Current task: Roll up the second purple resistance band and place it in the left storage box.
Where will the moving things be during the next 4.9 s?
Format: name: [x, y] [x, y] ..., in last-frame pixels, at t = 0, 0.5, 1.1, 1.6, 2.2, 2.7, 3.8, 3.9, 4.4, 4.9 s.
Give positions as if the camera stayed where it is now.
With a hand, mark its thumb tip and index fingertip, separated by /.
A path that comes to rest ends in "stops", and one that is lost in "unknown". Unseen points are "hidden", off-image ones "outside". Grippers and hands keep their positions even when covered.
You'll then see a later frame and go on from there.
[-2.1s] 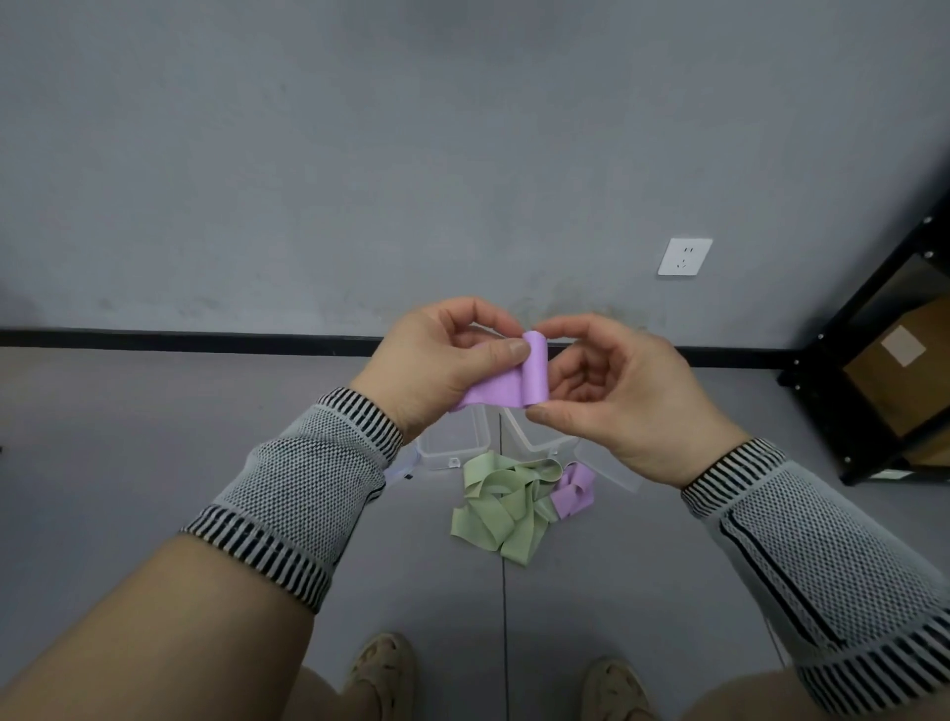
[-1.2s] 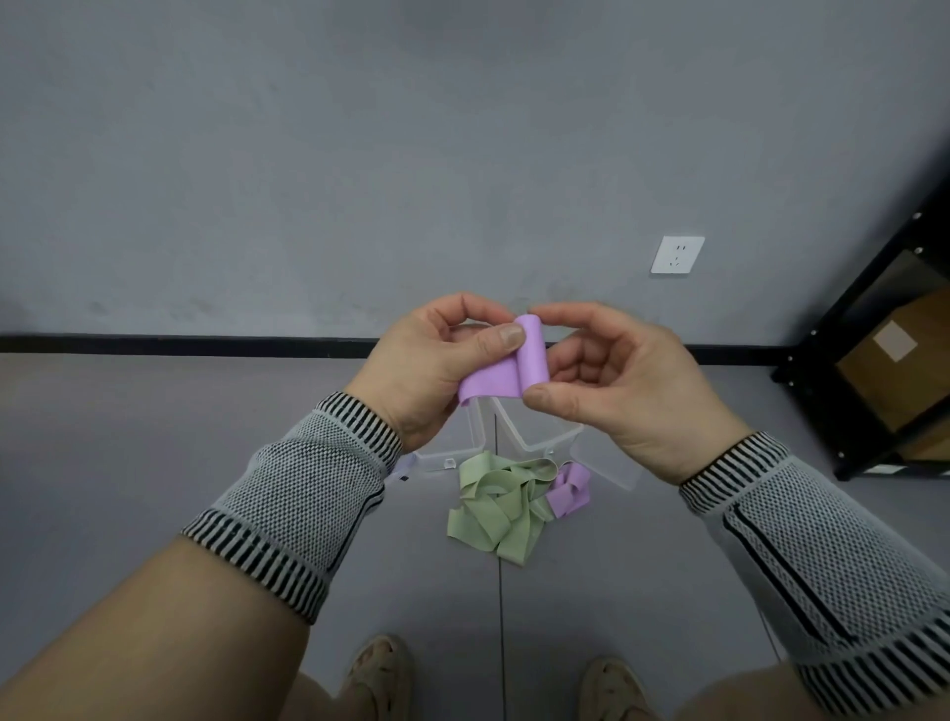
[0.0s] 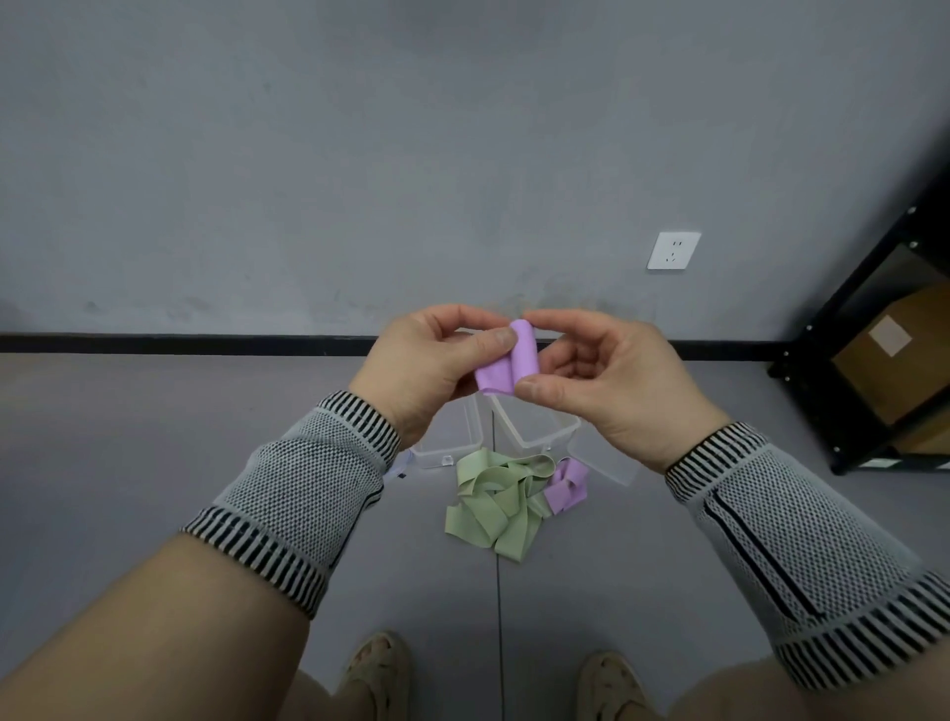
purple resistance band: [515, 358] [510, 363] [518, 351] [518, 369] [527, 344] [523, 351] [534, 364] [534, 364] [535, 385] [519, 383]
left hand: [513, 339]/[511, 335] [508, 345]/[502, 341] [513, 339]/[515, 331] [503, 358]/[505, 340] [509, 341]/[506, 332] [508, 350]/[503, 329] [524, 369]/[536, 341] [522, 370]/[534, 340] [518, 398]/[547, 367] [502, 395]/[524, 374]
right hand: [514, 394]/[516, 320] [499, 400]/[495, 321] [526, 386]/[514, 315] [516, 398]/[495, 336] [515, 391]/[529, 332] [525, 368]/[529, 347] [534, 390]/[540, 354] [535, 382]/[537, 356] [537, 403]/[546, 386] [535, 400]/[536, 371]

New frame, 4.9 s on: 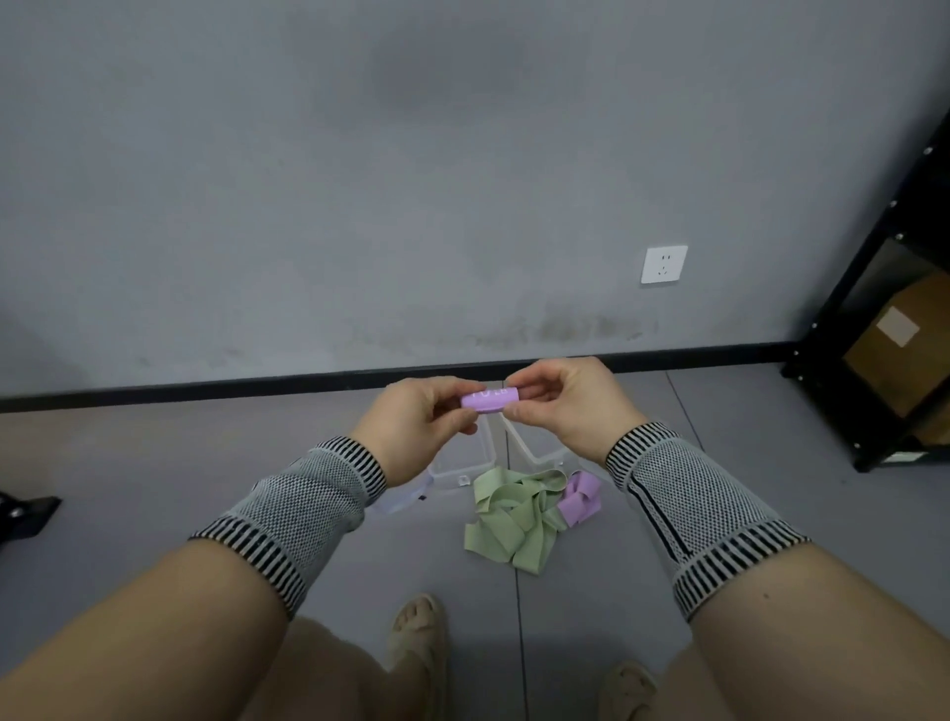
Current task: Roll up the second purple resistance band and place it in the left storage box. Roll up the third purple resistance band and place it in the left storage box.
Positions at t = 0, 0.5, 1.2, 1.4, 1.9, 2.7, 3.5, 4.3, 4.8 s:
purple resistance band: [490, 400] [467, 393] [462, 423] [450, 411] [444, 422] stops
left hand: [475, 411]/[493, 392] [453, 398]/[467, 378] [427, 435]/[426, 417] [430, 422]/[422, 403] [436, 430]/[426, 413] [435, 429]/[426, 413] [435, 429]/[426, 413] [486, 478]/[482, 459] [534, 508]/[535, 480]
right hand: [504, 414]/[505, 389] [479, 405]/[481, 392] [468, 424]/[468, 422] [456, 412]/[456, 411] [450, 422]/[451, 421] [450, 421]/[451, 418] [447, 422]/[450, 414] [512, 449]/[505, 438] [583, 484]/[598, 461]

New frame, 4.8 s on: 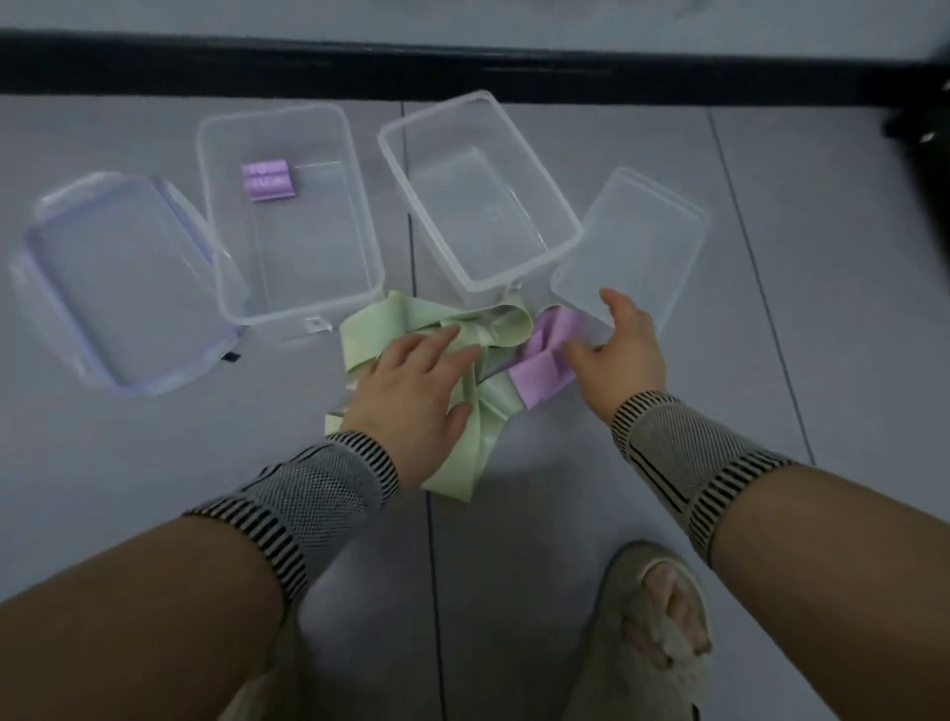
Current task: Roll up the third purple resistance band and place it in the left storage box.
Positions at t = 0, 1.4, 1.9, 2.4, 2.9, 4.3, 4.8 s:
purple resistance band: [543, 358] [518, 364] [485, 400] [486, 396] [496, 397] [499, 358] [492, 361]
pile of green resistance bands: [445, 379] [445, 379] [448, 381] [451, 380] [471, 385] stops
left hand: [468, 397]/[472, 335] [484, 362]/[481, 342] [459, 395]/[450, 399] [463, 346]/[454, 319] [446, 338]/[450, 324] [453, 419]/[449, 417] [439, 430]/[434, 406]
right hand: [567, 339]/[599, 291] [546, 383]/[552, 387] [535, 365]/[536, 366] [566, 363]/[577, 327] [612, 355]/[611, 350] [608, 410]/[603, 415] [540, 470]/[549, 418]

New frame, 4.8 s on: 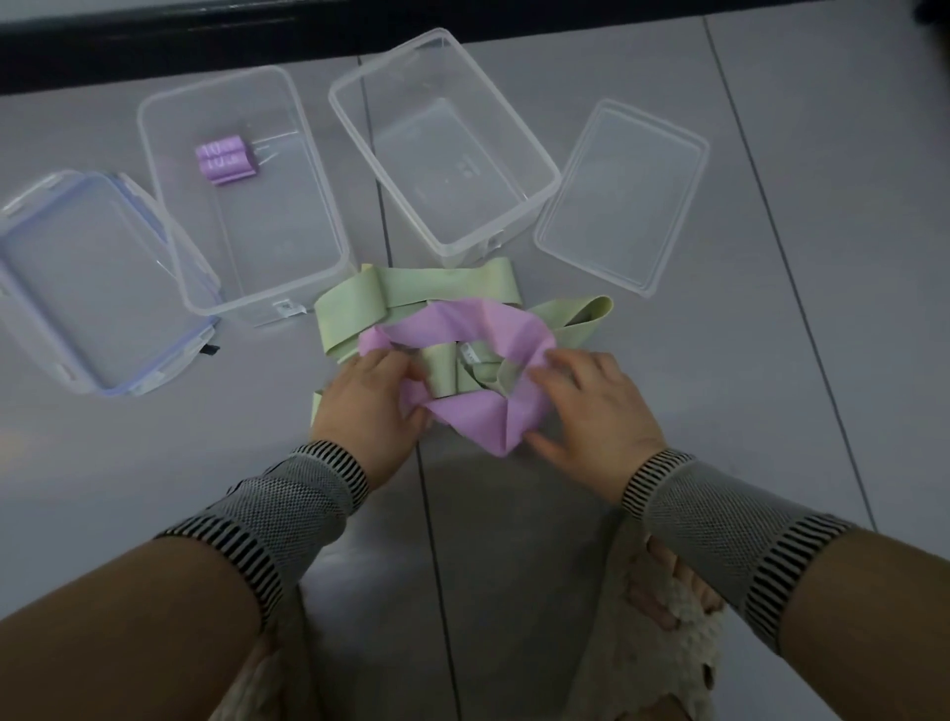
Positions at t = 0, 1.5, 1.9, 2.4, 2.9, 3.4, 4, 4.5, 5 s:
purple resistance band: [472, 327] [464, 336] [465, 336] [464, 330] [447, 337] [454, 333] hidden hidden hidden
left hand: [422, 405]/[414, 380] [346, 334]/[349, 338] [330, 334]/[338, 342] [298, 324]/[309, 338] [398, 327]/[393, 328] [397, 312]/[407, 284] unknown
right hand: [532, 438]/[539, 382] [591, 313]/[576, 338] [590, 321]/[597, 333] [610, 316]/[614, 325] [444, 346]/[466, 330] [443, 302]/[443, 310] unknown

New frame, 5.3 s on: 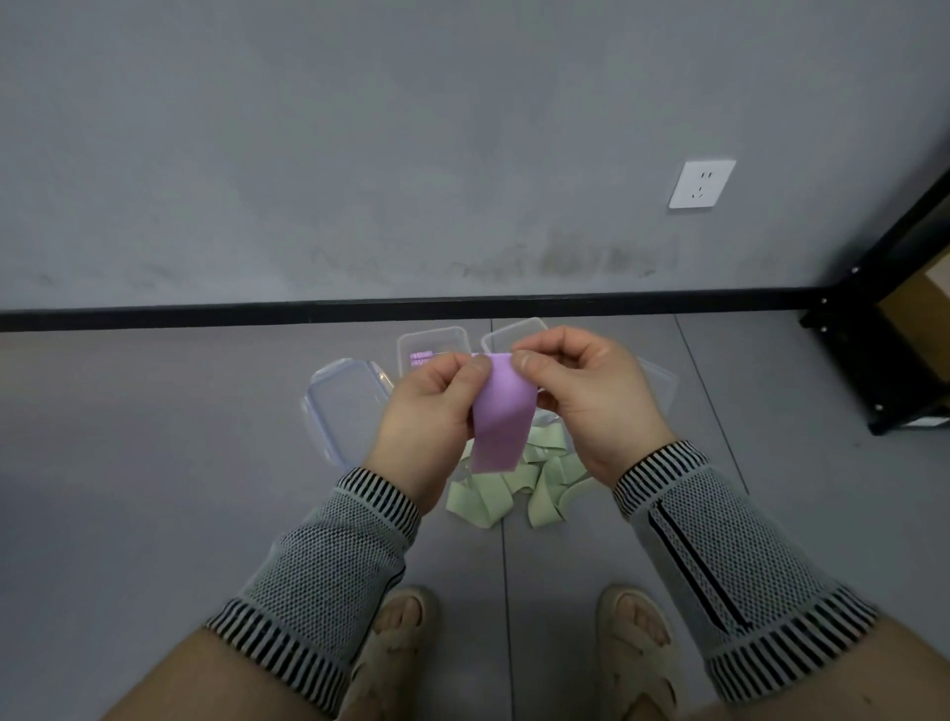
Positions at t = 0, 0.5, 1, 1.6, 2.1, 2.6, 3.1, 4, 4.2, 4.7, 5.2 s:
purple resistance band: [503, 410] [499, 437] [489, 437] [486, 434] [487, 441] [489, 431] [488, 429] [490, 422] [485, 421] [511, 415] [508, 410]
left hand: [481, 358]/[505, 367] [484, 370]/[503, 380] [482, 379]/[496, 390] [481, 363]/[494, 389] [485, 363]/[496, 393] [477, 364]/[493, 383] [477, 369]/[494, 381] [488, 373]/[489, 368] [481, 373]/[484, 363] [495, 374]/[492, 380] [478, 361]/[500, 373]
right hand: [511, 359]/[512, 353] [507, 372]/[504, 366] [501, 377]/[489, 370] [502, 380]/[482, 380] [517, 346]/[505, 375] [503, 361]/[504, 378] [502, 371]/[503, 371] [497, 379]/[500, 361] [501, 378]/[498, 346] [512, 353]/[511, 356] [511, 354]/[512, 352]

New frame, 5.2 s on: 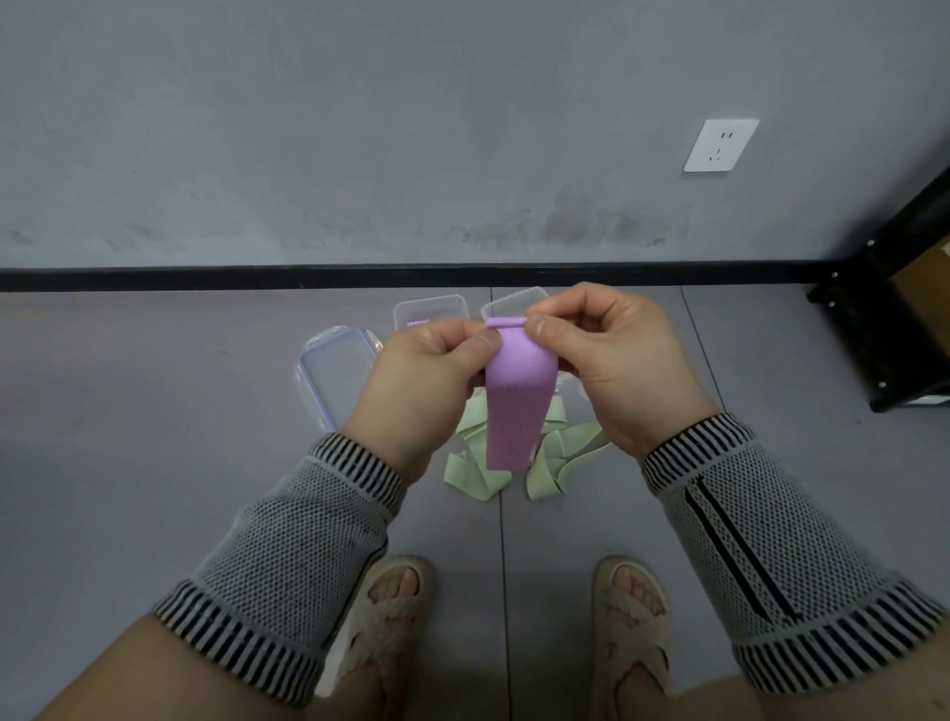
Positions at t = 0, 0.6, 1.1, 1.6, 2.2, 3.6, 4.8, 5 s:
purple resistance band: [520, 387] [515, 396] [501, 399] [512, 388] [504, 403] [504, 391] [491, 412] [488, 415]
left hand: [487, 332]/[512, 346] [481, 344]/[493, 352] [484, 334]/[495, 350] [493, 347]/[505, 339] [489, 362]/[500, 354] [492, 353]/[500, 333] [492, 354]/[498, 346] [495, 351]/[498, 345]
right hand: [525, 325]/[526, 323] [521, 345]/[521, 336] [537, 334]/[527, 319] [529, 335]/[526, 326] [520, 348]/[515, 339] [521, 375]/[524, 372] [510, 386]/[510, 392] [506, 391]/[507, 392]

